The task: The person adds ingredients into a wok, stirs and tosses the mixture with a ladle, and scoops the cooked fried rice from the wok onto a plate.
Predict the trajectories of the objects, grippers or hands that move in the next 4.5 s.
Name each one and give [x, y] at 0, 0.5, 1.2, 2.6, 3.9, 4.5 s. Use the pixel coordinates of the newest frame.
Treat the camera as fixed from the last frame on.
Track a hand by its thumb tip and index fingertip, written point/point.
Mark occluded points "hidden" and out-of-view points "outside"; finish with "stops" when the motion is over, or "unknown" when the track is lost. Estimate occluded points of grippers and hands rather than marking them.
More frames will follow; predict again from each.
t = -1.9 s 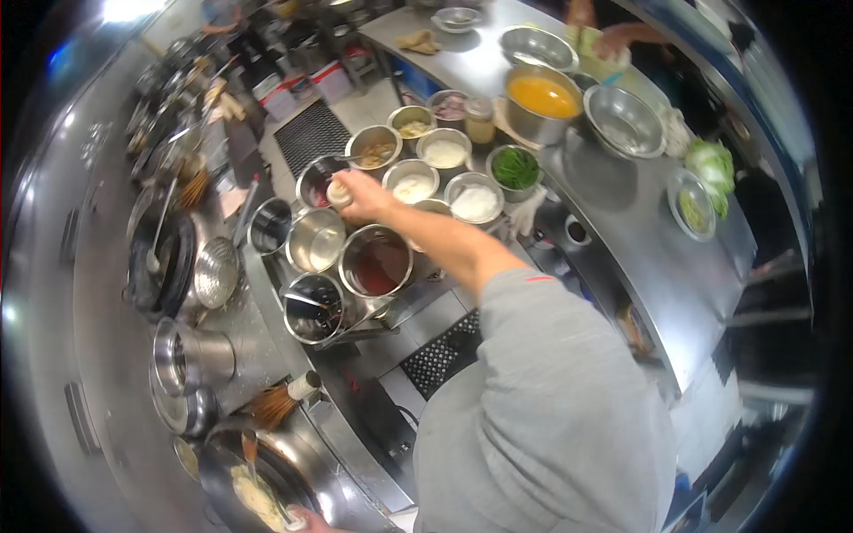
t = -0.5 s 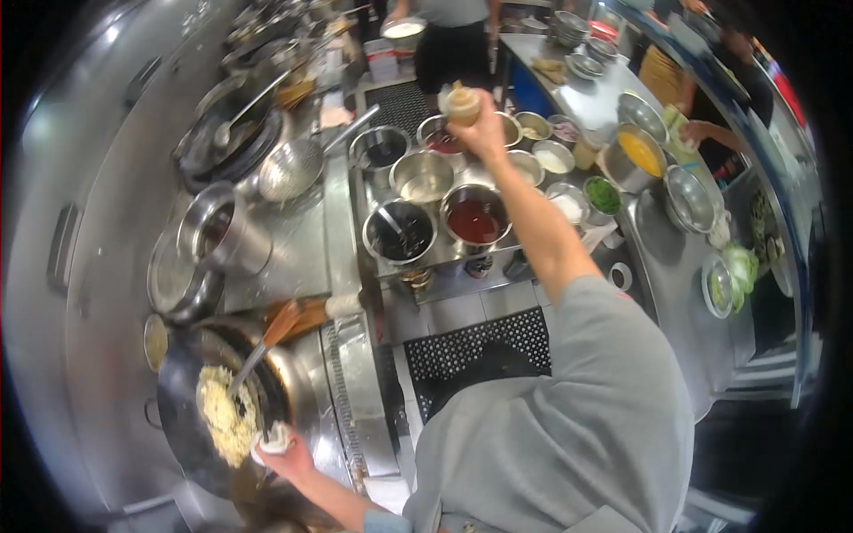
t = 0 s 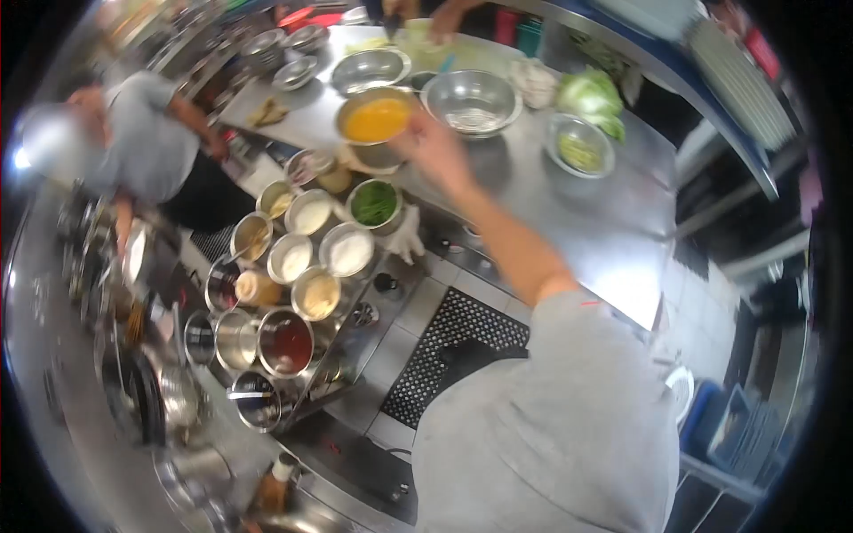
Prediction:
small steel bowl: [581, 148] [588, 148] outside [545, 139] stops
white plate: [576, 144] [576, 144] hidden [581, 142] [603, 211] [603, 211]
white folded cloth: hidden hidden outside [507, 281] [552, 236] [561, 274]
left hand: outside outside/[292, 525] outside [517, 294]/[500, 260] [563, 240]/[552, 229] [569, 282]/[562, 264]
right hand: [399, 141]/[412, 121] [601, 159]/[598, 163] outside [567, 176]/[576, 174] unknown

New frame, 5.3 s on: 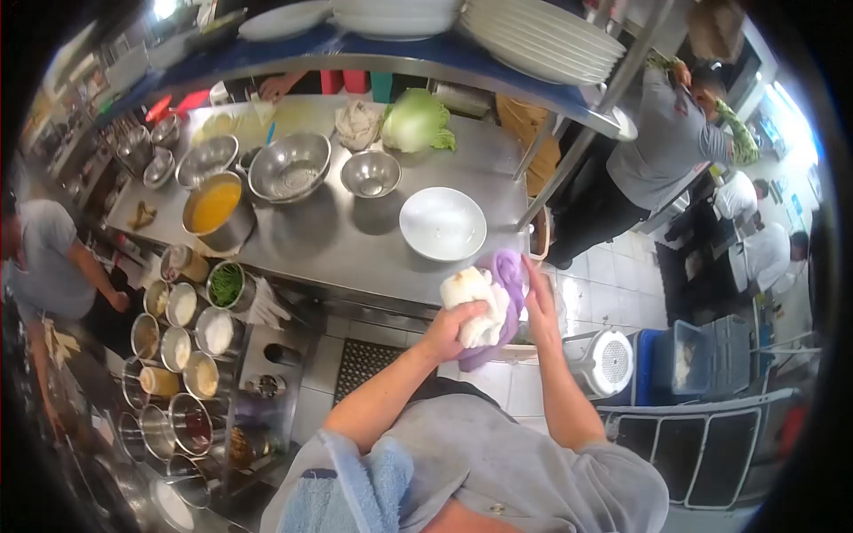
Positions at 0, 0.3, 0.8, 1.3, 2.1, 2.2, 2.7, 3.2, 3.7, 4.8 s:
purple towel: [501, 300] [525, 264] [470, 271] [518, 221] hidden hidden hidden hidden hidden hidden
white folded cloth: [475, 301] [411, 241] [400, 210] [414, 207] [393, 242] [384, 258] [324, 456] outside outside outside
left hand: [484, 307]/[494, 295] [430, 251]/[426, 229] [407, 217]/[391, 212] [414, 225]/[401, 209] [407, 246]/[389, 235] [398, 260]/[381, 250] [324, 449]/[320, 437] outside outside outside
right hand: [515, 295]/[517, 273] [522, 208]/[520, 196] [434, 238]/[430, 238] [461, 224]/[463, 224] unknown

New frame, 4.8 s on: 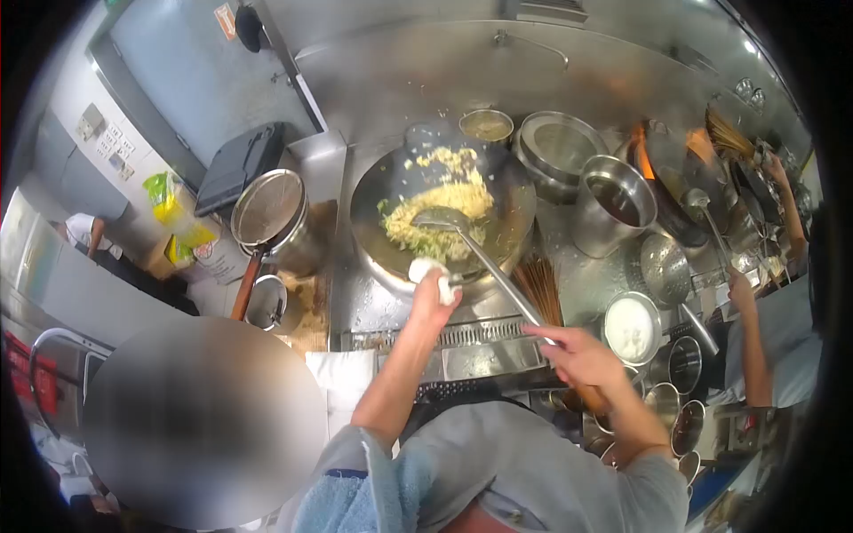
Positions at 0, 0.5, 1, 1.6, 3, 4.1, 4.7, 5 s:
white folded cloth: [432, 277] [423, 308] [422, 270] [425, 270] [436, 319] [416, 266] stops
black wok: [443, 211] [445, 228] [447, 212] [442, 202] [434, 235] [442, 199] stops
steel ladle with wooden handle: [504, 282] [508, 246] [502, 198] [508, 154] [468, 134] [478, 136] [484, 162] [496, 189]
left hand: [437, 277]/[441, 275] [432, 307]/[437, 300] [424, 258]/[433, 261] [432, 257]/[440, 259] [447, 317]/[445, 304] [427, 259]/[431, 264] stops
right hand: [544, 355]/[530, 335] [535, 332]/[526, 335] [577, 202]/[544, 164] [500, 67]/[496, 74] [458, 73]/[467, 83] [457, 66]/[467, 68] [452, 114]/[465, 127] [462, 139]/[476, 148]

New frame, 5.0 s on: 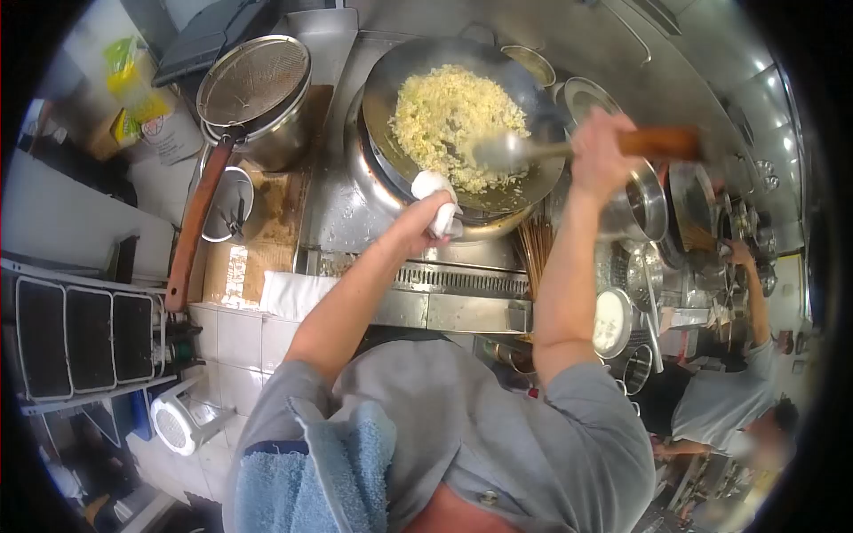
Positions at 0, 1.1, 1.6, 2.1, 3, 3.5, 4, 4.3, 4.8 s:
white folded cloth: [436, 201] [453, 220] [415, 297] [441, 219] [421, 279] [434, 197] [437, 198] [433, 282] [448, 220]
black wok: [461, 127] [488, 141] [455, 188] [490, 148] [458, 176] [468, 124] [469, 128] [466, 164] [486, 148]
steel ladle with wooden handle: [560, 149] [606, 147] [623, 114] [564, 146] [629, 73] [578, 138] [570, 116] [618, 133] [583, 142]
fried rice: [457, 127] [552, 153] [534, 158] [496, 162] [478, 152] [460, 134] [488, 128] [514, 166] [510, 176]
left hand: [453, 192]/[453, 199] [464, 236]/[469, 234] [436, 280]/[437, 262] [452, 246]/[452, 235] [436, 271]/[434, 247] [449, 196]/[450, 199] [451, 193]/[454, 193] [446, 258]/[447, 241] [453, 229]/[456, 225]
right hand: [589, 95]/[601, 115] [624, 89]/[627, 109] [646, 60]/[657, 87] [595, 82]/[593, 98] [702, 13]/[700, 29] [612, 76]/[621, 94] [605, 37]/[610, 49] [659, 67]/[659, 83] [617, 85]/[607, 101]

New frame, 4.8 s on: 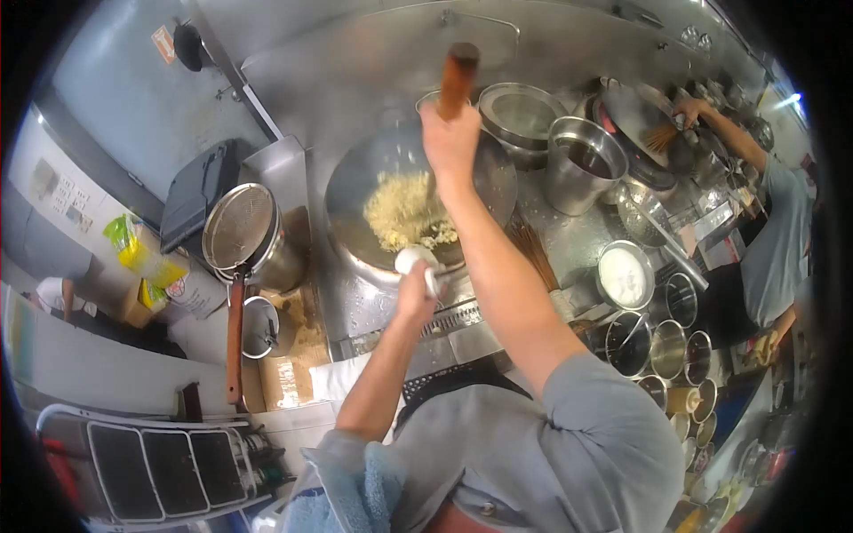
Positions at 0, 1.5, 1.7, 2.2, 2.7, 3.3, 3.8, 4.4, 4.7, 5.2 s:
white folded cloth: [417, 266] [402, 254] [403, 255] [405, 255] [426, 280] [415, 263] [417, 324] [395, 264] [405, 258] [407, 259]
black wok: [416, 197] [392, 189] [395, 190] [400, 189] [419, 201] [418, 195] [412, 227] [409, 192] [414, 185] [426, 181]
steel ladle with wooden handle: [443, 153] [420, 173] [436, 153] [424, 139] [442, 133] [460, 157] [464, 124] [490, 243] [471, 238] [503, 220]
fried rice: [407, 211] [366, 193] [369, 192] [382, 191] [419, 199] [411, 206] [408, 187] [398, 201] [410, 192] [446, 186]
left hand: [423, 271]/[427, 267] [409, 246]/[417, 254] [411, 249]/[418, 254] [413, 250]/[418, 250] [434, 278]/[435, 271] [419, 267]/[425, 261] [425, 310]/[423, 299] [401, 261]/[408, 260] [410, 249]/[415, 250] [414, 246]/[420, 249]
right hand: [435, 96]/[439, 112] [417, 101]/[433, 116] [428, 98]/[445, 108] [419, 64]/[432, 70] [444, 73]/[457, 85] [448, 102]/[457, 120] [469, 72]/[485, 91] [536, 283]/[519, 257] [487, 268]/[479, 263] [562, 280]/[534, 238]

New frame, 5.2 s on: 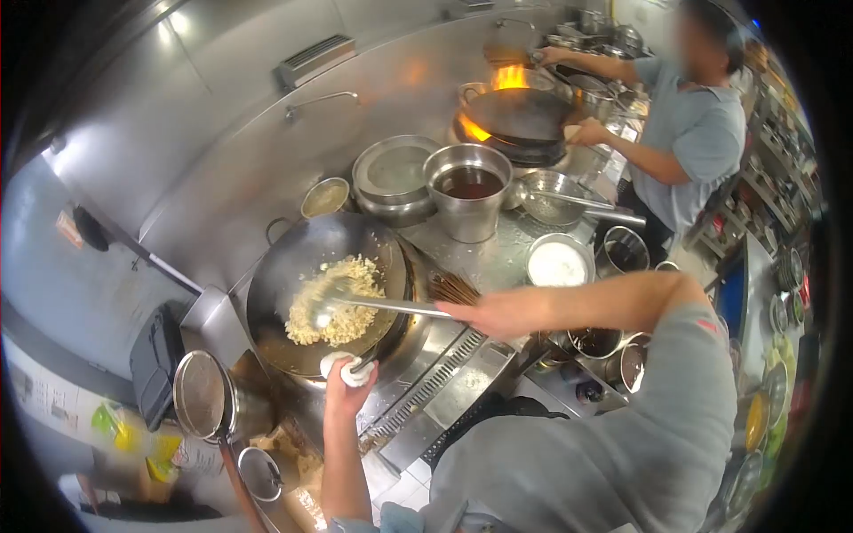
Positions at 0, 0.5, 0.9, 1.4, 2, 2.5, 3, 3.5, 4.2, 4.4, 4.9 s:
white folded cloth: [346, 369] [361, 368] [368, 397] [359, 371] [353, 370] [377, 403] [345, 365] [348, 364] [349, 364] [347, 364] [381, 385]
black wok: [328, 293] [325, 301] [329, 320] [329, 307] [319, 310] [319, 342] [303, 327] [310, 314] [313, 308] [311, 305] [334, 322]
steel ladle with wooden handle: [400, 306] [399, 326] [443, 355] [394, 335] [393, 340] [360, 304] [356, 308] [355, 320] [374, 309] [393, 306] [393, 331]
fried rice: [335, 304] [327, 330] [318, 331] [324, 319] [303, 325] [276, 332] [294, 342] [304, 330] [299, 322] [297, 319] [311, 310]
left hand: [346, 356]/[354, 355] [371, 373]/[370, 366] [362, 383]/[367, 374] [371, 382]/[367, 371] [365, 374]/[363, 365] [378, 392]/[372, 380] [346, 356]/[351, 353] [348, 355]/[355, 352] [349, 356]/[356, 354] [349, 356]/[356, 353] [383, 376]/[377, 366]
right hand: [483, 329]/[437, 306] [457, 347]/[447, 351] [503, 365]/[501, 369] [445, 360]/[447, 359] [469, 370]/[468, 371] [429, 338]/[430, 338] [400, 325]/[397, 322] [397, 328]/[398, 328] [422, 319]/[420, 323] [436, 312]/[435, 316] [445, 355]/[446, 356]

